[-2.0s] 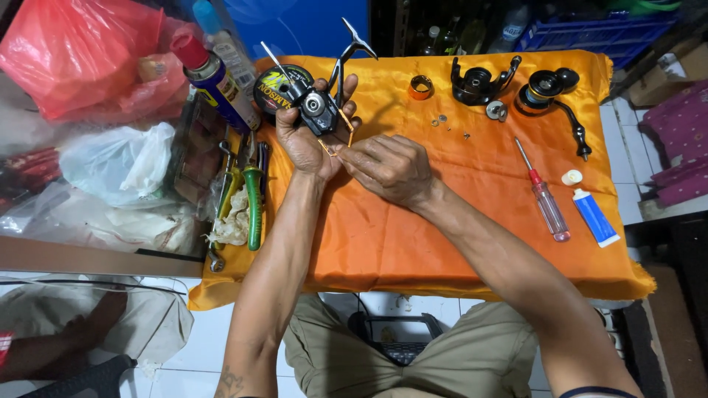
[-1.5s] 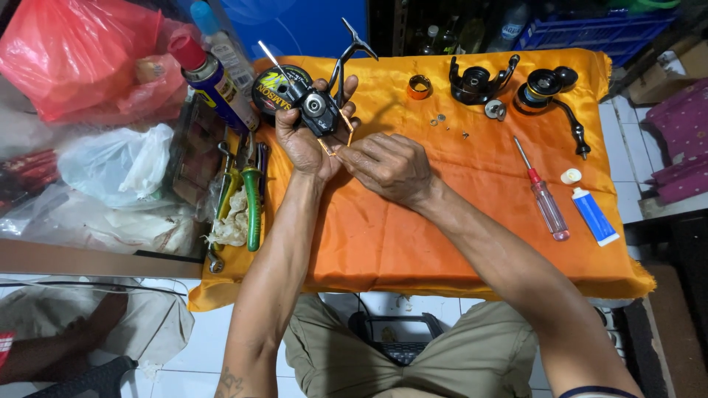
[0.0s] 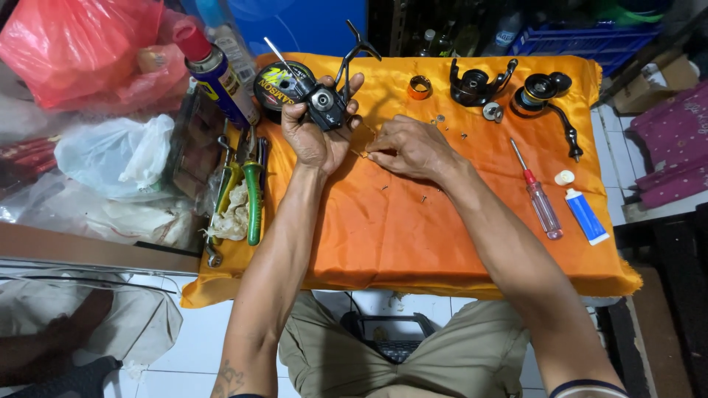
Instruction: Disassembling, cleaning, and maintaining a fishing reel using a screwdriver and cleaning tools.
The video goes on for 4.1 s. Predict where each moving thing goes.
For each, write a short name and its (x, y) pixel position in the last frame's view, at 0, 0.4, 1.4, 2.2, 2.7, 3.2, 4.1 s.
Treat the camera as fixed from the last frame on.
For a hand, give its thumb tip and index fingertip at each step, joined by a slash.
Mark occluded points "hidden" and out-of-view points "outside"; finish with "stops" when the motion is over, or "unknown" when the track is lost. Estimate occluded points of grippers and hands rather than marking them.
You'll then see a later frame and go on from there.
black fishing reel body: (325, 106) (331, 110) (350, 118) (335, 118) (335, 119) (337, 117) (345, 115)
screwdriver shaft with red collar: (522, 161) (522, 161) (524, 160) (519, 161) (511, 152) (519, 144) (518, 146)
left hand: (304, 105)/(329, 85) (297, 101)/(337, 84) (330, 92)/(365, 91) (308, 93)/(346, 91) (308, 93)/(346, 93) (311, 91)/(347, 93) (318, 88)/(353, 88)
right hand: (372, 155)/(367, 152) (377, 132)/(375, 123) (527, 174)/(531, 169) (522, 173)/(531, 175) (517, 170)/(521, 165) (526, 159)/(533, 173) (524, 165)/(529, 151)

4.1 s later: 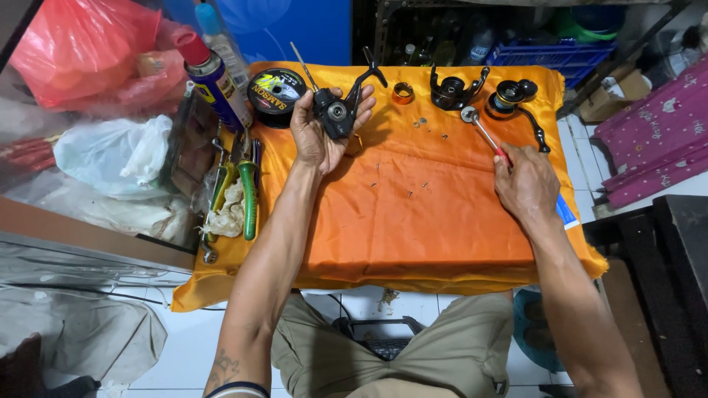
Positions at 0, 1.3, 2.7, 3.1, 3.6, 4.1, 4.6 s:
black fishing reel body: (335, 115) (338, 112) (321, 115) stops
screwdriver shaft with red collar: (492, 143) (507, 106) (372, 148) (369, 147) (365, 145) (362, 145) (353, 138)
left hand: (309, 90)/(342, 90) (311, 87)/(347, 94) (296, 90)/(333, 96) (297, 88)/(333, 96) (298, 89)/(334, 97) (299, 89)/(335, 96) (291, 92)/(328, 94)
right hand: (498, 162)/(503, 149) (503, 127)/(512, 124) (380, 160)/(370, 146) (382, 160)/(370, 143) (379, 156)/(366, 143) (376, 160)/(367, 151) (374, 160)/(357, 140)

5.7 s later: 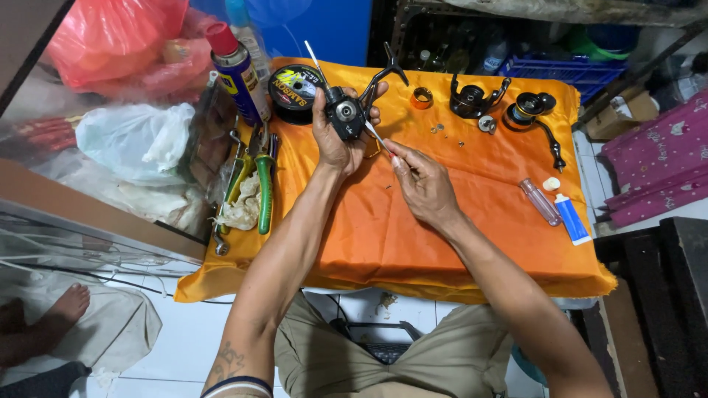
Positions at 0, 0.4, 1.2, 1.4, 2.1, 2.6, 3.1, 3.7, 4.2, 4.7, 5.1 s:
black fishing reel body: (345, 116) (343, 116) (348, 119) (344, 120) (351, 121) (356, 125) (359, 127) (362, 126) (358, 123) (358, 118) (345, 110)
screwdriver shaft with red collar: (384, 145) (383, 147) (391, 133) (389, 131) (387, 124) (398, 126) (403, 136) (405, 135) (401, 128) (405, 114) (380, 152)
left hand: (317, 91)/(355, 95) (314, 89)/(352, 95) (321, 91)/(358, 98) (319, 92)/(355, 98) (324, 93)/(361, 102) (333, 95)/(369, 108) (338, 94)/(375, 109) (341, 92)/(377, 107) (336, 89)/(375, 103) (333, 88)/(369, 98) (312, 87)/(348, 90)
right hand: (395, 158)/(381, 138) (394, 158)/(381, 138) (417, 149)/(404, 140) (416, 153)/(399, 138) (414, 145)/(398, 134) (418, 132)/(406, 124) (414, 145)/(403, 137) (414, 141)/(402, 131) (418, 140)/(405, 132) (424, 123)/(411, 116) (392, 163)/(379, 152)

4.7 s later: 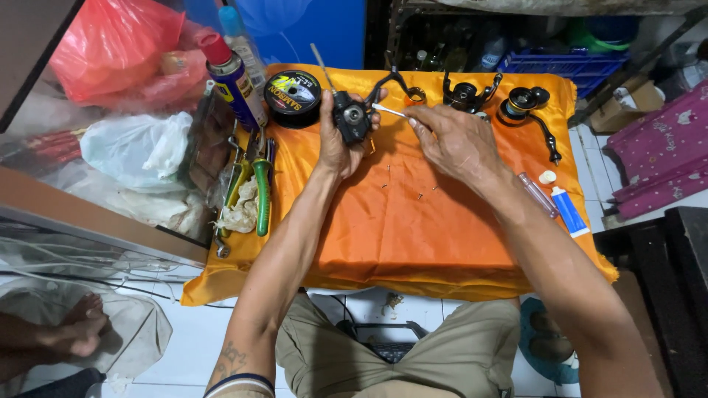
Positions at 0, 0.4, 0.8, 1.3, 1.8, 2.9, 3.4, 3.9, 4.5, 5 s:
black fishing reel body: (352, 118) (339, 112) (336, 111) (336, 111) (334, 113) (334, 117) (337, 116) (341, 117) (345, 119) (346, 121)
screwdriver shaft with red collar: (396, 113) (374, 151) (369, 148) (368, 149) (371, 146) (364, 160) (392, 151) (390, 131) (390, 136) (393, 139)
left hand: (325, 91)/(362, 99) (306, 90)/(341, 92) (303, 90)/(337, 93) (302, 93)/(337, 94) (300, 92)/(335, 95) (302, 93)/(342, 96) (306, 93)/(342, 98) (312, 92)/(347, 97) (319, 94)/(350, 100) (321, 97)/(351, 102)
right hand: (415, 120)/(402, 114) (385, 162)/(372, 151) (382, 157)/(367, 150) (376, 159)/(364, 147) (382, 155)/(374, 149) (378, 174)/(367, 165) (389, 145)/(394, 142) (379, 130)/(386, 127) (386, 131)/(389, 139) (391, 134)/(401, 147)

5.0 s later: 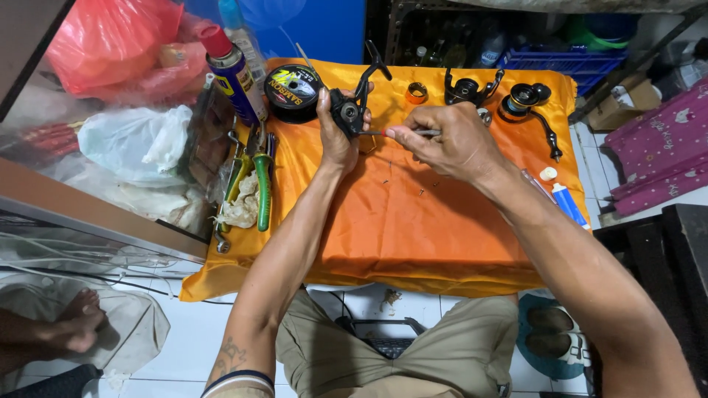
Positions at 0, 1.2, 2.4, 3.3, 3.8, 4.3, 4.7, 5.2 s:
screwdriver shaft with red collar: (396, 133) (392, 134) (399, 134) (400, 134) (400, 136) (402, 137) (402, 135) (394, 111)
right hand: (394, 128)/(403, 141) (404, 127)/(416, 148) (398, 137)/(420, 138) (404, 141)/(423, 140) (406, 145)/(419, 131) (412, 142)/(428, 144) (421, 156)/(423, 139) (372, 137)/(371, 131)

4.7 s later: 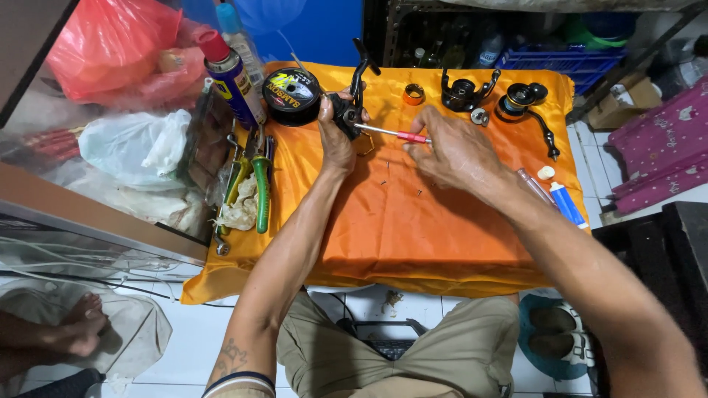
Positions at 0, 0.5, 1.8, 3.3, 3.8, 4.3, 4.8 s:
black fishing reel body: (346, 116) (350, 118) (355, 119) (357, 113) (358, 111) stops
screwdriver shaft with red collar: (399, 135) (391, 111) (382, 115) (392, 90) (372, 77) (383, 71) (386, 66)
left hand: (324, 98)/(349, 97) (325, 99)/(353, 98) (330, 102)/(357, 99) (327, 91)/(360, 91) (335, 93)/(362, 88) (335, 95)/(367, 95) (340, 94)/(371, 99)
right hand: (418, 156)/(420, 138) (370, 138)/(368, 132) (366, 133)/(378, 145) (365, 137)/(391, 122) (352, 130)/(379, 108) (356, 127)/(382, 102) (357, 128)/(389, 98)

